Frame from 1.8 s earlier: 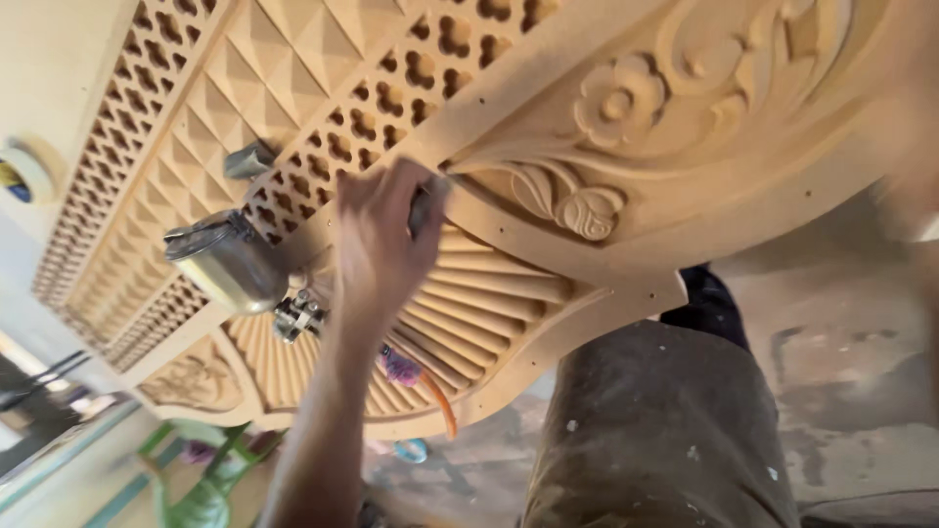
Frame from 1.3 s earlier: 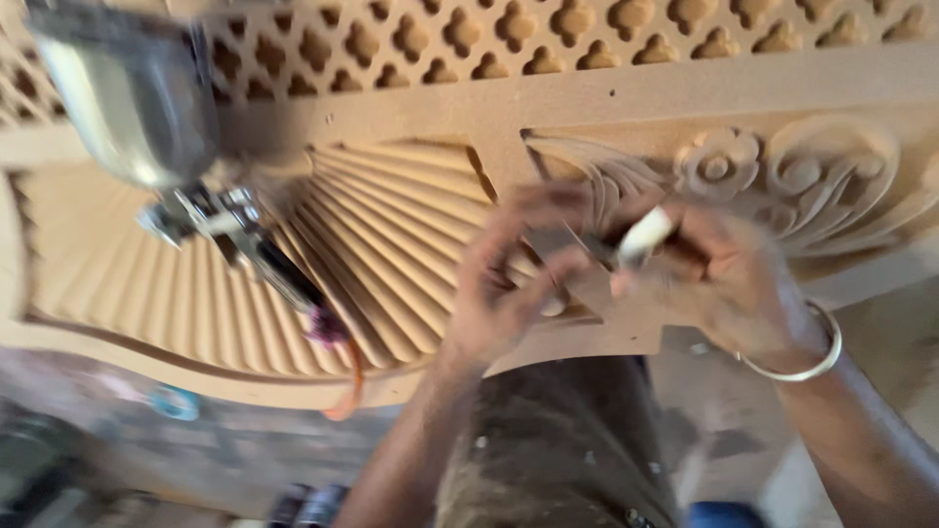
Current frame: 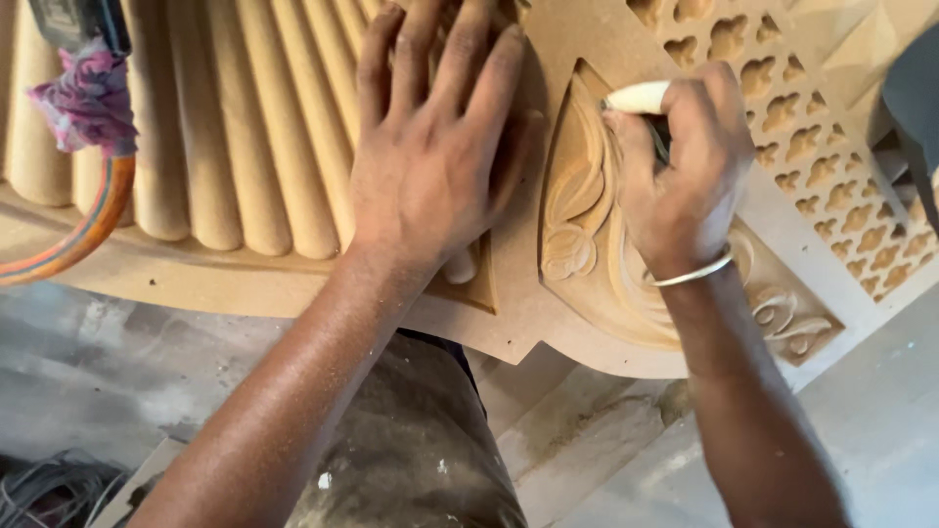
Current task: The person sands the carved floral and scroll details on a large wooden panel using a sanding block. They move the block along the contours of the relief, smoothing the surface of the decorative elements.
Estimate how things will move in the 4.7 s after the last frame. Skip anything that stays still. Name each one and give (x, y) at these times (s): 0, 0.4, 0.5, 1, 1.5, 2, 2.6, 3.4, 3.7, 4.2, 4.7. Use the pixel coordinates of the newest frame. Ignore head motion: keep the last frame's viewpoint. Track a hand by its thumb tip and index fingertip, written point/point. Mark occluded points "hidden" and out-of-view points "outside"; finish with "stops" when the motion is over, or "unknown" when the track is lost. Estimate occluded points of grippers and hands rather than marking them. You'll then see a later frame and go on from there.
small folded piece of dark sandpaper: (656, 132) (626, 73) (653, 84) (595, 159) (622, 73) (628, 15) outside (597, 217) (617, 266) (576, 226) (640, 90)
left hand: (522, 101)/(498, 15) (516, 104)/(499, 10) (514, 99)/(501, 6) (538, 52)/outside outside outside outside outside (553, 198)/(592, 151) (578, 78)/(617, 30) (574, 69)/(623, 2)
right hand: (599, 83)/(621, 77) (603, 77)/(633, 71) (621, 61)/(644, 45) (589, 183)/(613, 155) (604, 113)/(634, 101) (616, 80)/(626, 73) (624, 61)/(646, 53) (596, 244)/(605, 232) (580, 271)/(605, 262) (566, 246)/(591, 250) (640, 109)/(661, 115)

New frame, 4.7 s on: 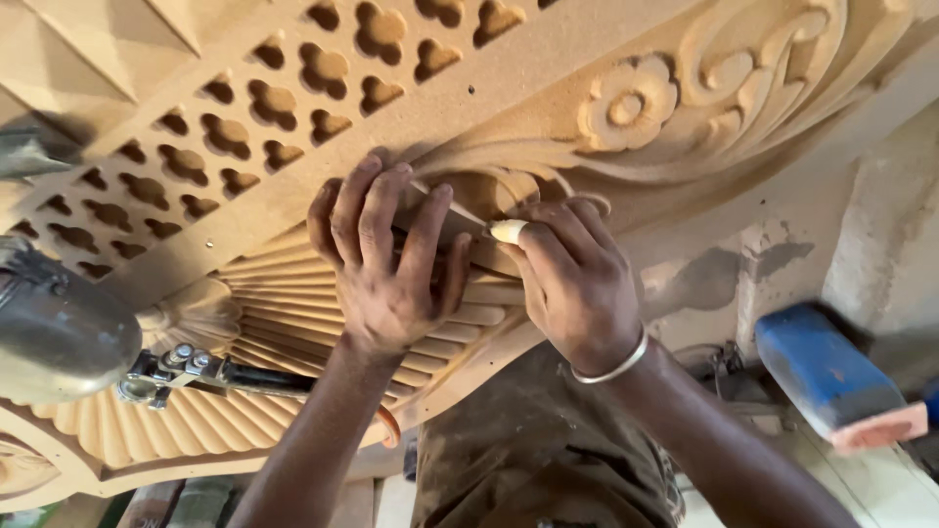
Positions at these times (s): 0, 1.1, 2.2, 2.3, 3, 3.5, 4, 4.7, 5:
small folded piece of dark sandpaper: (491, 232) hidden (787, 191) (794, 181) (646, 214) (746, 157) (686, 194) (676, 181) (689, 169)
left hand: (461, 234)/(441, 191) (450, 225)/(422, 194) (433, 219)/(399, 189) (428, 217)/(384, 176) (555, 245)/(531, 180) (584, 258)/(576, 180) (575, 248)/(570, 183) (580, 241)/(576, 176) (574, 236)/(559, 178)
right hand: (506, 234)/(520, 226) (602, 259)/(595, 255) (742, 225)/(752, 213) (761, 189)/(767, 175) (672, 206)/(673, 211) (726, 173)/(716, 179) (691, 188)/(696, 196) (670, 208)/(669, 198) (662, 189)/(659, 189)

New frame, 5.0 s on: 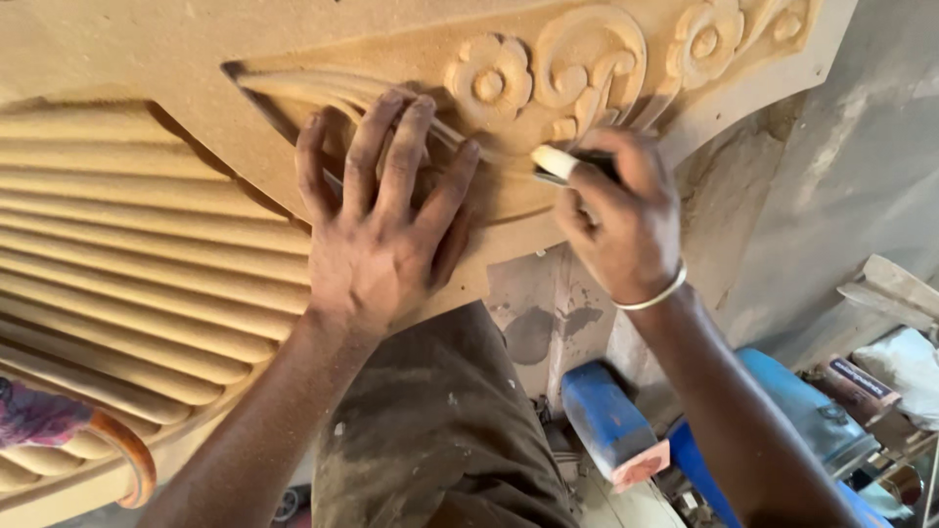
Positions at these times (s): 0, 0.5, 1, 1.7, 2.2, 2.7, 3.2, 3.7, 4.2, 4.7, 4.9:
small folded piece of dark sandpaper: (575, 166) (473, 148) (487, 159) (321, 111) (283, 116) (241, 121) (307, 109) (216, 58) outside (276, 337) (217, 324)
large curled dark sandpaper sheet: hidden hidden hidden outside outside outside outside outside outside (93, 381) (93, 381)
left hand: (474, 219)/(464, 156) (379, 139)/(355, 86) (325, 141)/(275, 78) (205, 166)/(140, 123) (194, 167)/(132, 116) (195, 170)/(127, 120) (190, 166)/(104, 104) (460, 295)/(353, 199) (250, 228)/(154, 201) (286, 373)/(221, 385) (284, 367)/(220, 369)
right hand: (552, 183)/(551, 182) (519, 171)/(516, 158) (482, 153)/(474, 142) (347, 107)/(348, 105) (349, 123)/(342, 108) (300, 119)/(288, 110) (311, 102)/(305, 97) (272, 84)/(225, 55) (66, 357)/outside (304, 342)/(274, 342) (257, 325)/(235, 335)

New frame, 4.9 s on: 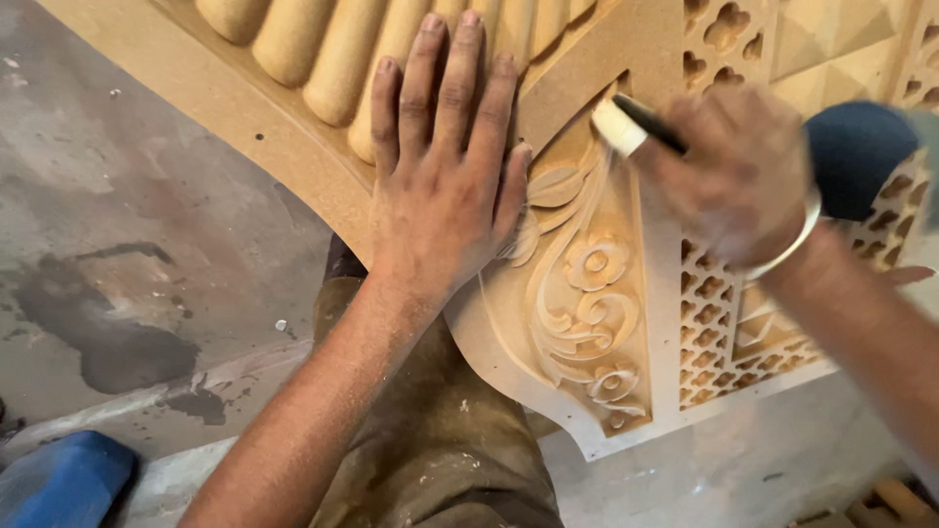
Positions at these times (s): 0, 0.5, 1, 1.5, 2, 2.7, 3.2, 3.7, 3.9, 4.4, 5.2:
small folded piece of dark sandpaper: (648, 123) (646, 165) (569, 190) (582, 205) (598, 190) (599, 191) (594, 208) (577, 201) (586, 200) (596, 203) (599, 202)
left hand: (517, 163)/(499, 76) (490, 138)/(497, 72) (484, 137)/(513, 69) (507, 141)/(528, 87) (509, 145)/(530, 88) (514, 149)/(535, 89) (509, 145)/(534, 89) (509, 153)/(538, 87) (510, 152)/(539, 86) (510, 147)/(537, 81) (512, 144)/(538, 77)
right hand: (624, 155)/(612, 130) (614, 214)/(627, 204) (560, 226)/(571, 207) (561, 210)/(567, 198) (576, 199)/(585, 196) (572, 205)/(580, 205) (582, 207)/(588, 196) (576, 210)/(582, 229) (585, 198)/(581, 193) (576, 205)/(586, 218) (595, 209)/(592, 195)

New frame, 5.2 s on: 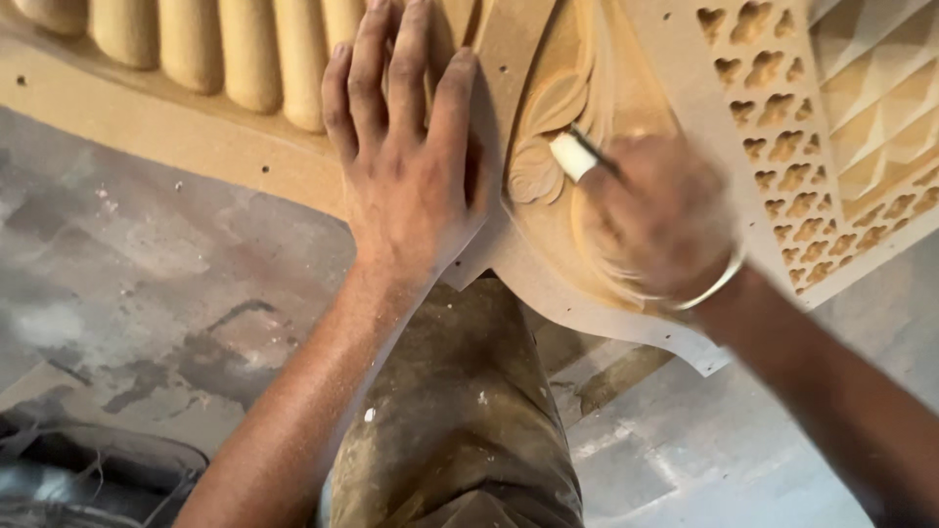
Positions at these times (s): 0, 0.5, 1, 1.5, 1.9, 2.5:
small folded piece of dark sandpaper: (591, 150) (609, 150) (575, 187) (626, 123) (583, 229) (569, 236)
left hand: (463, 124)/(460, 45) (466, 128)/(461, 53) (492, 127)/(457, 42) (520, 274)/(501, 218) (466, 138)/(413, 67) (455, 139)/(404, 74)
right hand: (588, 159)/(583, 144) (598, 165)/(610, 171) (594, 218)/(598, 197) (600, 199)/(616, 183) (612, 236)/(601, 214) (586, 209)/(559, 210)

